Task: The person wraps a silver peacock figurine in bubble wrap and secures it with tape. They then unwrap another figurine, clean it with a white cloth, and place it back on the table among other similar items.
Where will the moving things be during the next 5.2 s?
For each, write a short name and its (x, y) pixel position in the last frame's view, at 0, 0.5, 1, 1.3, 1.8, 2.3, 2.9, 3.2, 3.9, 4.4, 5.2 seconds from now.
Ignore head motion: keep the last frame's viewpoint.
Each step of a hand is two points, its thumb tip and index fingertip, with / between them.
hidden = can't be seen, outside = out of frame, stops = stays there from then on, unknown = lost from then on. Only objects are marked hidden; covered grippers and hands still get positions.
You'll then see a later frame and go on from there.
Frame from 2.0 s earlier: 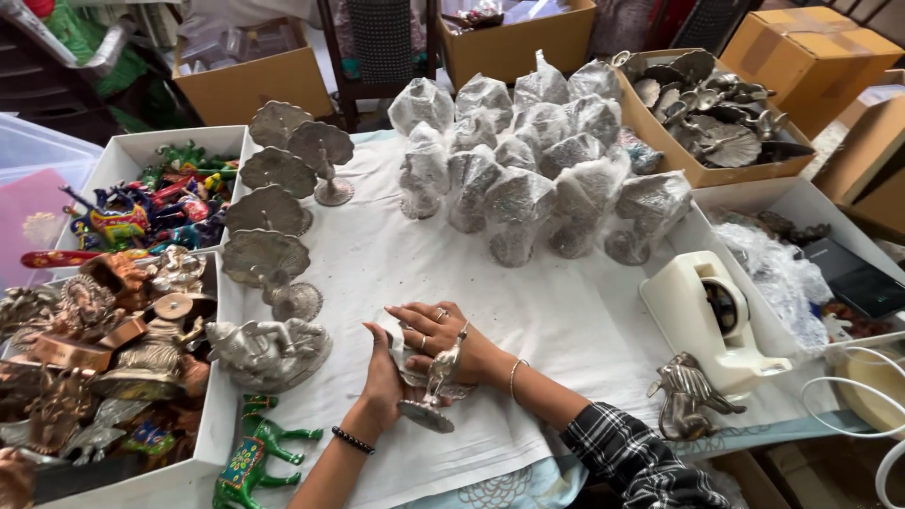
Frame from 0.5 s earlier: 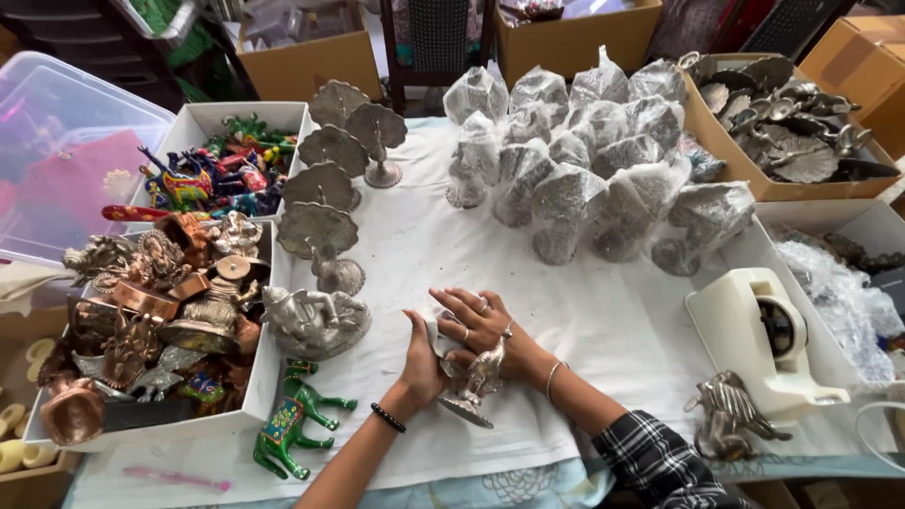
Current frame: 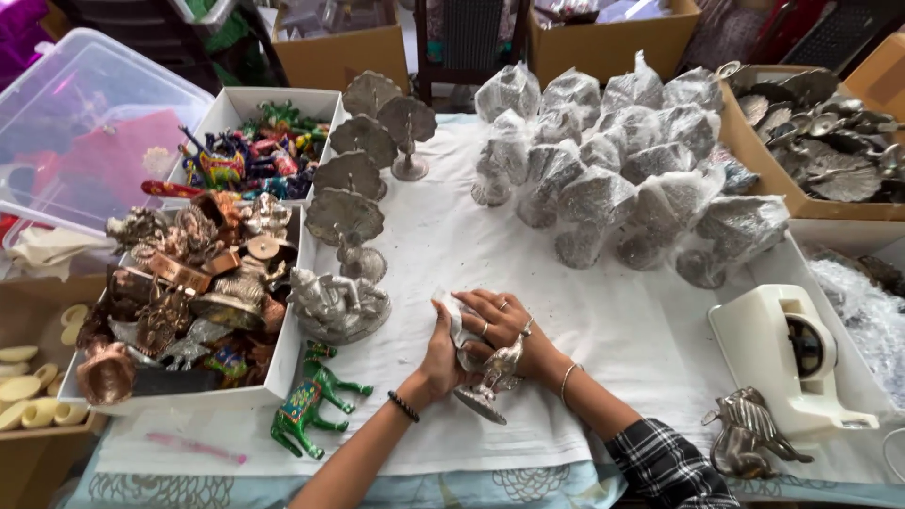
silver peacock figurine: (491, 372) (503, 368) (497, 331) (489, 315) (475, 292) (509, 307) (512, 299) (509, 294) (491, 322) (493, 328) (471, 330)
white cloth: (452, 314) (471, 308) (466, 279) (468, 278) (500, 287) (498, 326) (484, 280) (555, 277) (503, 265) (479, 285) (456, 265)
left hand: (431, 303)/(489, 318) (476, 312)/(504, 323) (459, 286)/(495, 296) (450, 272)/(488, 280) (435, 268)/(476, 266) (488, 302)/(489, 271) (490, 305)/(487, 284) (507, 311)/(511, 295) (496, 305)/(501, 303) (496, 313)/(502, 315) (459, 303)/(482, 292)
right hand: (465, 345)/(462, 315) (477, 298)/(487, 308) (477, 300)/(472, 266) (484, 300)/(474, 267) (521, 293)/(507, 301) (517, 287)/(524, 303) (498, 291)/(515, 277) (559, 270)/(537, 265) (520, 286)/(519, 289) (519, 297)/(506, 306) (512, 310)/(475, 292)

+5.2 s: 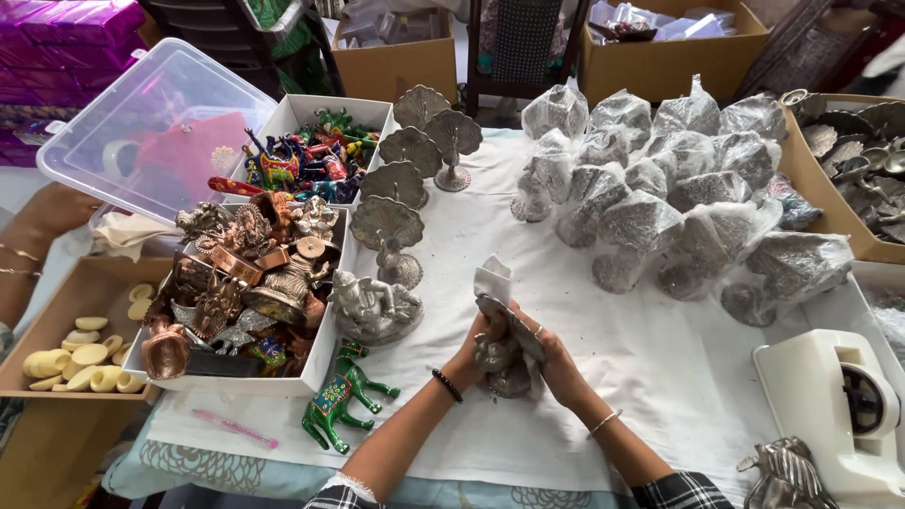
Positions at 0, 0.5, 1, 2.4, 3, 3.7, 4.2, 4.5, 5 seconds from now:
silver peacock figurine: (503, 346) (531, 352) (479, 332) (542, 330) (561, 322) (533, 319) (504, 339) (512, 349) (519, 371)
white cloth: (493, 280) (535, 300) (574, 301) (540, 284) (539, 288) (606, 282) (513, 306) (511, 307) (533, 317)
left hand: (493, 318)/(517, 309) (535, 334)/(533, 327) (504, 324)/(512, 289) (504, 307)/(522, 294) (544, 330)/(542, 301) (509, 304)/(536, 309) (491, 299)/(535, 292) (493, 302)/(527, 296) (523, 333)/(543, 347)
right hand: (547, 331)/(510, 308) (553, 318)/(548, 321) (644, 273)/(592, 265) (578, 303)/(563, 291) (613, 308)/(579, 294) (649, 301)/(615, 268) (559, 344)/(535, 286) (536, 322)/(540, 278) (580, 313)/(613, 266)

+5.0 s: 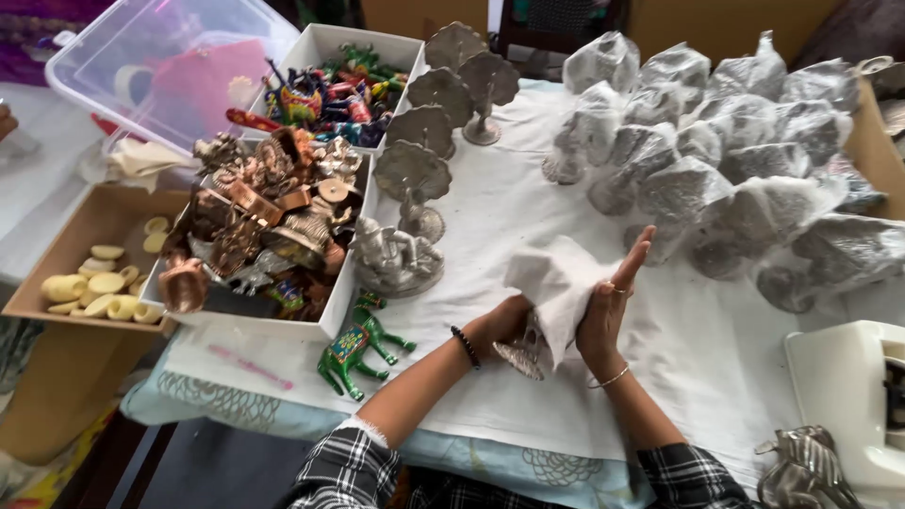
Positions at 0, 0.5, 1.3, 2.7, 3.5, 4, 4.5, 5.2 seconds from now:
silver peacock figurine: (527, 339) (526, 327) (524, 303) (520, 267) (533, 273) (534, 275) (518, 274) (508, 259)
white cloth: (557, 286) (527, 320) (563, 272) (518, 296) (506, 314) (506, 313) (575, 294) (521, 327)
left hand: (536, 302)/(555, 317) (537, 295)/(563, 303) (516, 282)/(543, 293) (517, 265)/(524, 252) (539, 290)/(542, 247) (513, 264)/(533, 281) (481, 261)/(516, 253) (511, 262)/(504, 239)
right hand: (609, 286)/(649, 239) (541, 307)/(539, 268) (576, 276)/(547, 266) (522, 313)/(515, 299) (517, 326)/(503, 320) (501, 333)/(482, 322) (579, 293)/(575, 287) (548, 291)/(527, 282)

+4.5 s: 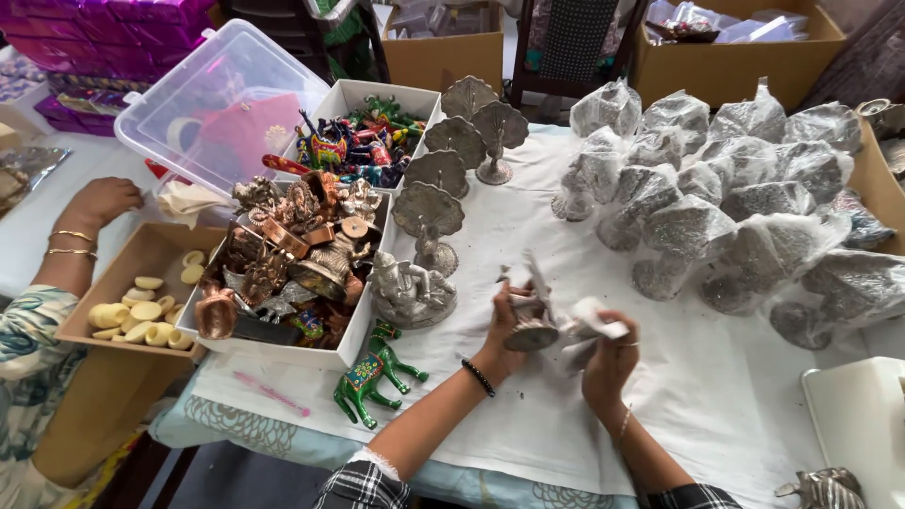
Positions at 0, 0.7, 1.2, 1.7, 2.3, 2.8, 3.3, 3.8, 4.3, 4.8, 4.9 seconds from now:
silver peacock figurine: (532, 304) (523, 289) (558, 361) (489, 304) (541, 317) (565, 341) (567, 374) (574, 351) (580, 340) (571, 347) (571, 344)
white cloth: (588, 325) (534, 357) (535, 356) (535, 355) (564, 359) (540, 289) (553, 346) (584, 322) (593, 294) (537, 300) (561, 292)
left hand: (496, 290)/(531, 284) (527, 291)/(520, 270) (560, 329)/(527, 285) (521, 287)/(543, 282) (559, 307)/(544, 277) (548, 326)/(546, 304) (553, 333)/(555, 320) (553, 327)/(555, 318) (552, 326)/(549, 319) stops
right hand: (592, 325)/(588, 319) (561, 322)/(540, 313) (558, 322)/(556, 304) (536, 338)/(541, 300) (572, 328)/(568, 339) (575, 333)/(568, 298) (579, 349)/(549, 301) (593, 333)/(572, 319) (604, 300)/(608, 291) (575, 348)/(565, 296) (583, 326)/(581, 304)

